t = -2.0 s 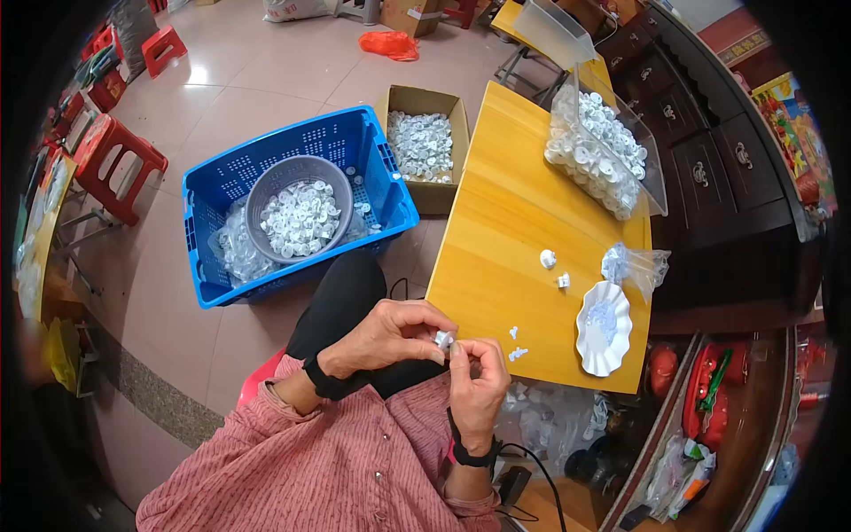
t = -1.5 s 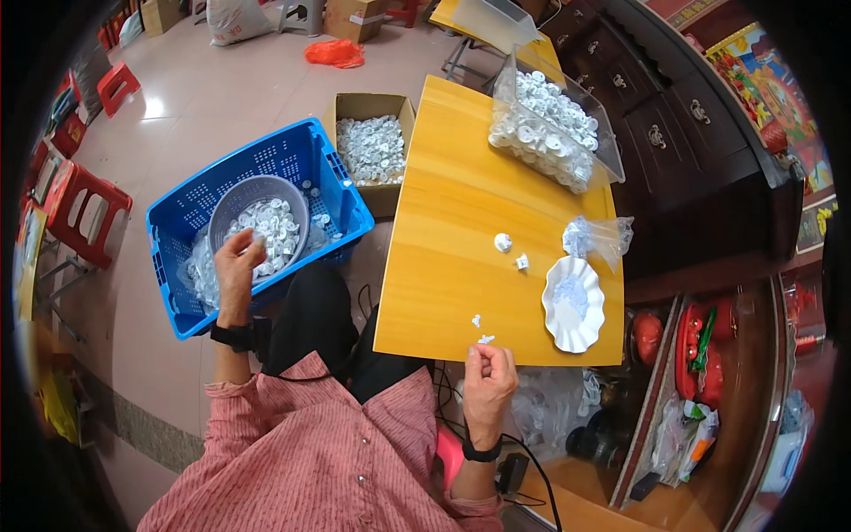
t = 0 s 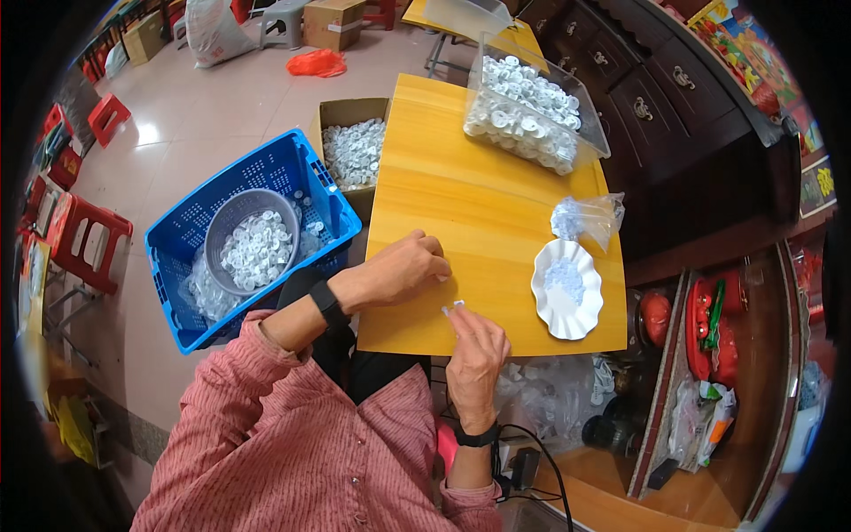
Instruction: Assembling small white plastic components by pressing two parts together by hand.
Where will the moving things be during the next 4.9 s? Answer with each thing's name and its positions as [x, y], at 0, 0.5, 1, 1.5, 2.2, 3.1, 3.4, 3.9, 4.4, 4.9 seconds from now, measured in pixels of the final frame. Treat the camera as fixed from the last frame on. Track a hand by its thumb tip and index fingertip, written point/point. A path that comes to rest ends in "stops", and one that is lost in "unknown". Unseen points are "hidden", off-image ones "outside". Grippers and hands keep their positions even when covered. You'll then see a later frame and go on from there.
white round plastic component: hidden [410, 280] [406, 292] [398, 300] [384, 313] [388, 322] [390, 323] [385, 320] [378, 313] [385, 318]
white round plastic component: [443, 275] [425, 276] stops
small white plastic pin: hidden hidden hidden hidden [422, 342] [417, 330] [414, 331] [414, 332] [411, 328] [408, 323]
left hand: [430, 283]/[442, 276] [408, 290]/[417, 268] [406, 301]/[410, 285] [397, 308]/[397, 293] [373, 306]/[392, 298] [380, 320]/[393, 309] [383, 326]/[395, 310] [381, 324]/[393, 308] [373, 316]/[383, 300] [383, 325]/[391, 305]
right hand: [464, 336]/[457, 316] [452, 333]/[454, 315] [437, 338]/[445, 318] [418, 358]/[422, 340] [423, 347]/[426, 342] [420, 336]/[422, 330] [418, 335]/[418, 332] [420, 335]/[418, 339] [425, 328]/[427, 326] [411, 330]/[409, 329]

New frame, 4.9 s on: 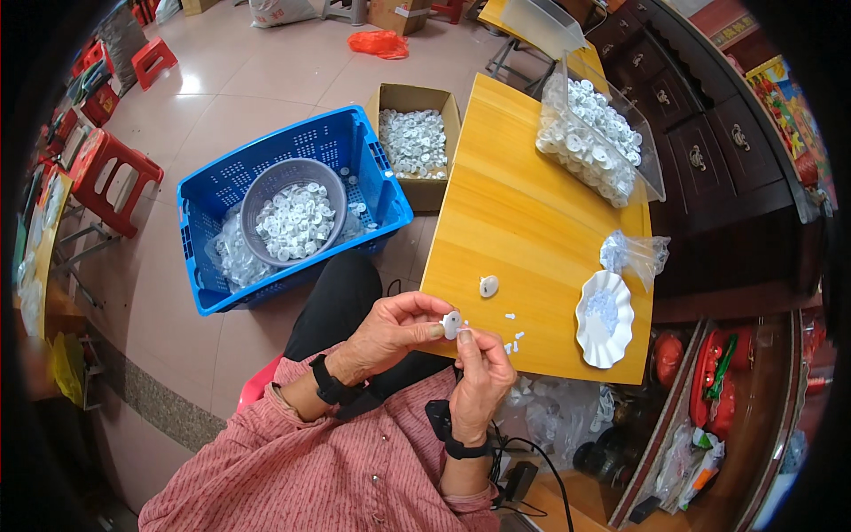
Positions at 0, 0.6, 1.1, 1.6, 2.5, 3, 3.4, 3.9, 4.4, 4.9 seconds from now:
white round plastic component: [452, 323] [451, 323] [449, 323] [450, 324] [449, 325] [345, 231] hidden hidden hidden hidden
white round plastic component: [488, 286] [488, 286] [488, 286] [488, 286] [488, 286] [488, 286] [488, 286] [488, 286] [506, 295] [517, 321]
left hand: [439, 327]/[449, 308] [440, 333]/[445, 311] [440, 334]/[444, 313] [440, 333]/[444, 314] [440, 334]/[445, 317] [342, 235]/[342, 225] [307, 226]/[290, 216] [485, 286]/[491, 268] [494, 298]/[503, 281] [500, 324]/[525, 305]
right hand: [464, 336]/[460, 334] [459, 336]/[458, 338] [456, 336]/[459, 333] [462, 338]/[465, 332] [463, 335]/[462, 336] [483, 339]/[487, 334] [447, 355]/[466, 330] [454, 360]/[460, 347] [457, 359]/[458, 354] [471, 354]/[475, 350]

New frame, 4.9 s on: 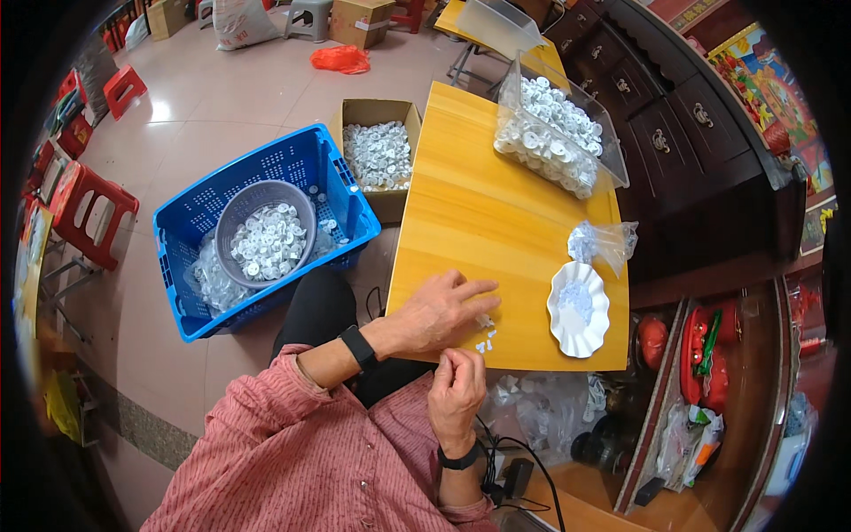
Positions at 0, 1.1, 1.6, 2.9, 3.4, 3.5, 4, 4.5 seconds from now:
white round plastic component: [484, 319] [429, 327] [426, 336] [419, 340] [417, 341] [415, 341] stops
left hand: [471, 324]/[493, 303] [429, 343]/[439, 313] [425, 353]/[434, 322] [422, 354]/[433, 329] [421, 356]/[432, 330] [420, 354]/[431, 329] [421, 361]/[430, 333] [413, 353]/[422, 327]
right hand: [445, 357]/[449, 352] [457, 348]/[460, 344] [444, 344]/[449, 344] [437, 345]/[442, 346] [436, 344]/[443, 346] [432, 346]/[439, 348] [430, 346]/[437, 347] [424, 340]/[425, 340]

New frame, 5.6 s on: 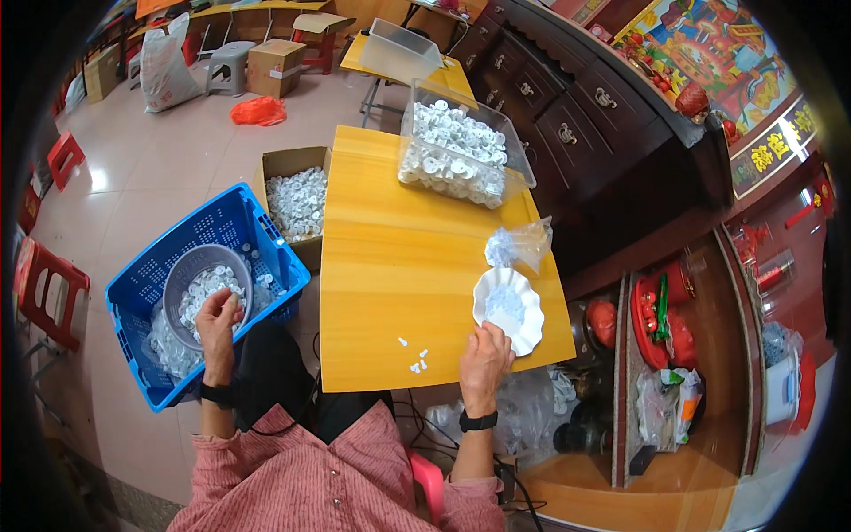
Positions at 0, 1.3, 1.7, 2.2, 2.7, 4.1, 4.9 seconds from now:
white scalloped dish: [508, 309] [508, 309] [508, 309] [508, 309] [508, 309] [511, 320] [503, 326]
small clear bag of pins: [516, 246] [516, 246] [516, 246] [516, 246] [516, 246] [513, 246] [557, 285]
left hand: [233, 297]/[231, 291] [297, 337]/[298, 330] [369, 352]/[371, 343] [383, 365]/[399, 349] [383, 365]/[388, 356] [486, 263]/[479, 234] [547, 288]/[551, 275]
right hand: [471, 337]/[478, 330] [471, 338]/[478, 328] [448, 350]/[448, 345] [447, 351]/[446, 344] [449, 356]/[450, 344] [484, 353]/[486, 346] [474, 364]/[477, 355]

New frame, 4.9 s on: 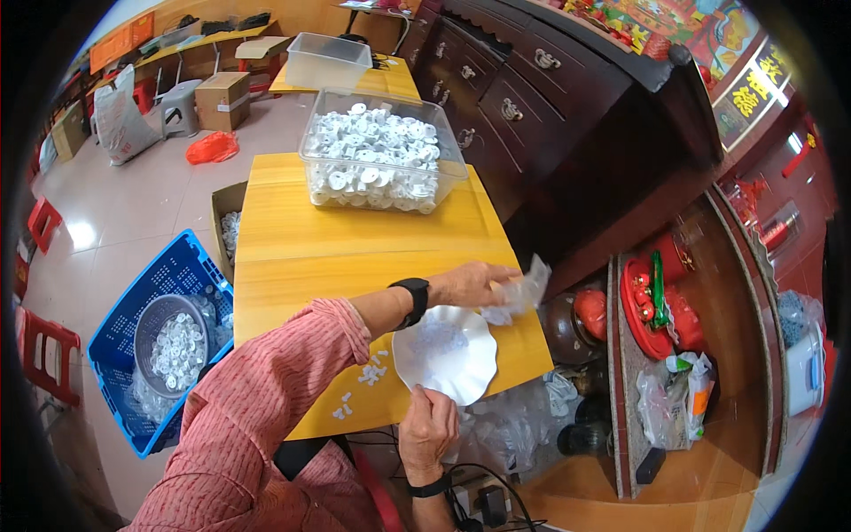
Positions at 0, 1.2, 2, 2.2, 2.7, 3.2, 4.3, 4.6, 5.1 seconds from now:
white scalloped dish: [445, 354] [459, 343] stops
small clear bag of pins: [516, 293] [528, 311] stops
left hand: [503, 299]/[509, 280] [335, 187]/[340, 183] [338, 233]/[337, 207] [336, 237]/[327, 212] [307, 213]/[305, 199] [318, 197]/[321, 199] [308, 204]/[304, 191] stops
right hand: [420, 398]/[420, 388] [436, 392]/[445, 374] [401, 232]/[400, 237] [401, 248]/[407, 247] [405, 219]/[412, 215] [411, 242]/[418, 243] [372, 268]/[423, 221] [369, 266]/[433, 220] [366, 269]/[425, 216]

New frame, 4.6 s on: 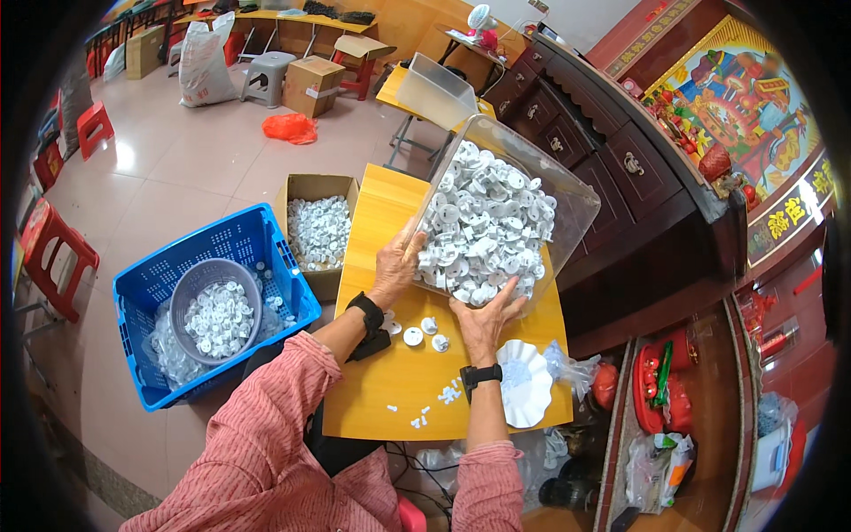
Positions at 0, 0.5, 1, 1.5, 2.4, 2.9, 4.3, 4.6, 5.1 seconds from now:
white round plastic component: hidden hidden hidden hidden hidden hidden [375, 261] [374, 262] [367, 362]
left hand: [425, 234]/[417, 218] [421, 238]/[416, 220] [427, 244]/[419, 223] [427, 246]/[418, 227] [421, 256]/[420, 239] [405, 240]/[396, 239] [382, 270]/[377, 252] [381, 270]/[374, 257] [364, 368]/[367, 351]
right hand: [458, 301]/[520, 278] [451, 302]/[514, 272] [457, 300]/[515, 274] [464, 304]/[515, 273] [467, 315]/[510, 277] [470, 318]/[500, 289] [471, 400]/[475, 392] [417, 419]/[419, 409] [392, 437]/[396, 414]

